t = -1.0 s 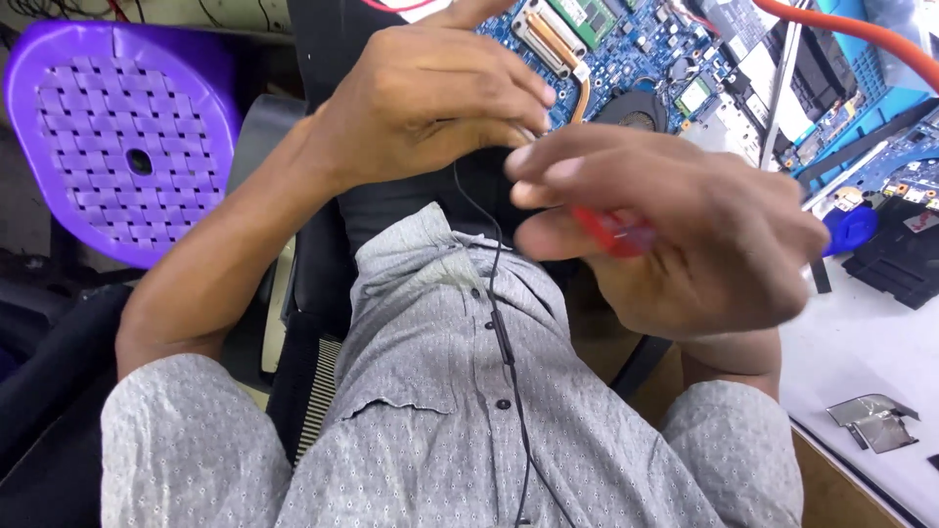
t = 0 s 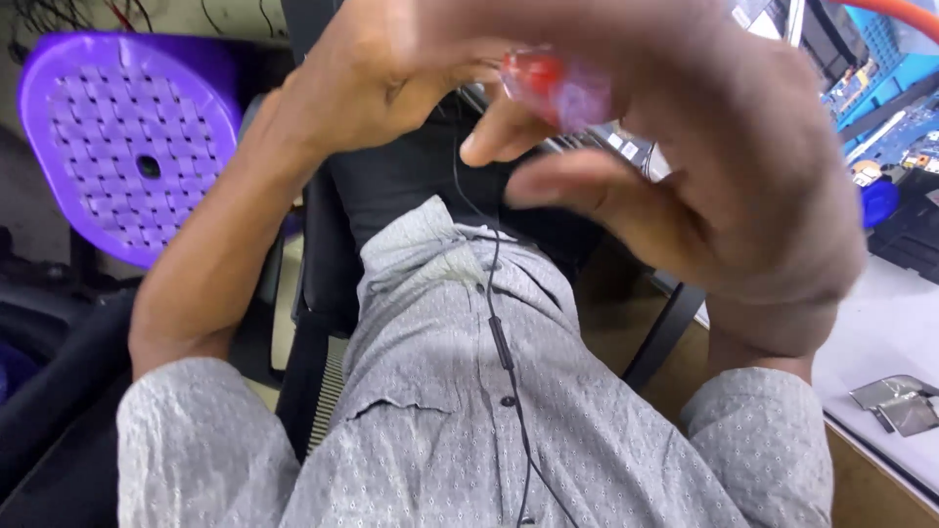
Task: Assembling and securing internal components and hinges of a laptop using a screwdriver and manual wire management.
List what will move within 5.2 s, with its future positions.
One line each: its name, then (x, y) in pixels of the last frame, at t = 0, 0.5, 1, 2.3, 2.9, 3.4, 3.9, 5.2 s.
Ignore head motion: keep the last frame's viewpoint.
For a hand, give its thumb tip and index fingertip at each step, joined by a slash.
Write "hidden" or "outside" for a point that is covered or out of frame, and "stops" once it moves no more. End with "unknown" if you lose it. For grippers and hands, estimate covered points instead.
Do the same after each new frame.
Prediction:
red-handled screwdriver: (540, 79) (577, 168) (557, 222) (552, 160) (506, 123) (509, 156) (809, 325) (777, 284)
left hand: (479, 56)/(513, 62) (504, 97)/(533, 80) (498, 86)/(528, 94) (495, 113)/(536, 48) (469, 57)/(497, 73) (472, 74)/(497, 72) (410, 93)/(403, 37) (420, 67)/(407, 24)
right hand: (504, 105)/(552, 72) (464, 192)/outside (492, 167)/(499, 180) (472, 167)/(500, 113) (471, 155)/(478, 96) (495, 225)/(494, 96) (892, 378)/(831, 376) (885, 332)/(825, 330)

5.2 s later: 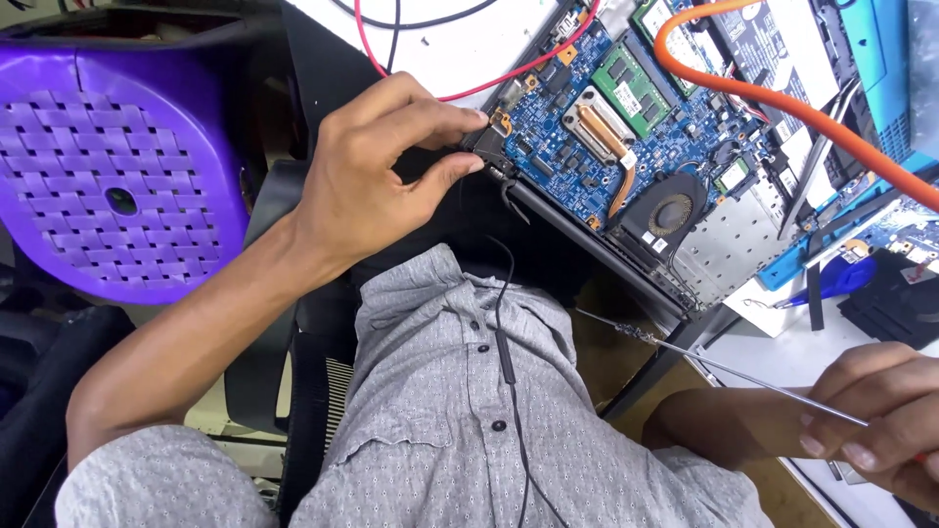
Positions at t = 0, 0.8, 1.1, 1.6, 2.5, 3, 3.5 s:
red-handled screwdriver: (814, 405) (808, 366) (815, 302) (815, 200) (843, 189) (829, 193) (828, 193)
right hand: (919, 484)/(856, 457) (902, 365)/(834, 373) (891, 256)/(829, 249) (777, 98)/(810, 9) (786, 99)/(798, 12) (774, 105)/(799, 15) (773, 104)/(800, 13)

